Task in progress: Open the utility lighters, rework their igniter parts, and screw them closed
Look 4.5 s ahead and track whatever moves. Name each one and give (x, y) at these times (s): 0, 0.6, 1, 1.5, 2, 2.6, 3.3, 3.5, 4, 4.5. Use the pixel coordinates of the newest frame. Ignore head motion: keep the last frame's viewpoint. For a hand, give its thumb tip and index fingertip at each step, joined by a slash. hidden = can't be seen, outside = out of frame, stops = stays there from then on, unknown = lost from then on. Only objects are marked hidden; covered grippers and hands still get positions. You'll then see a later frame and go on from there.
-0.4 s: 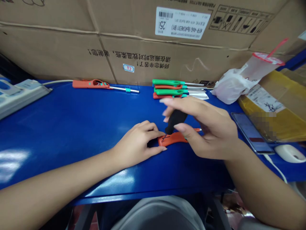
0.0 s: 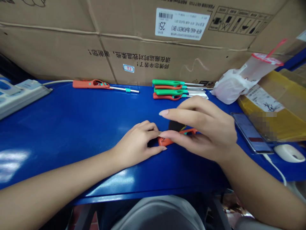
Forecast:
black and yellow screwdriver: (175, 126) (168, 124) (169, 127) (171, 125) (188, 111) (174, 108) (176, 105) stops
orange utility lighter with teal trigger: (185, 132) (179, 137) (185, 134) (185, 134) (181, 135) (170, 138) (160, 119) (160, 117) (162, 123) (162, 124)
left hand: (165, 146)/(165, 138) (165, 146)/(163, 140) (164, 144)/(162, 141) (162, 144)/(162, 140) (157, 145)/(159, 137) (152, 142)/(156, 135) (147, 115)/(143, 126) (149, 119)/(146, 121) (157, 121)/(146, 133) (156, 123)/(147, 135)
right hand: (168, 131)/(161, 116) (174, 125)/(158, 112) (160, 139)/(161, 120) (160, 137)/(164, 117) (190, 105)/(203, 94) (179, 109)/(178, 106) (190, 120)/(186, 116) (189, 121)/(186, 121) (172, 124)/(174, 128) (172, 126)/(176, 130)

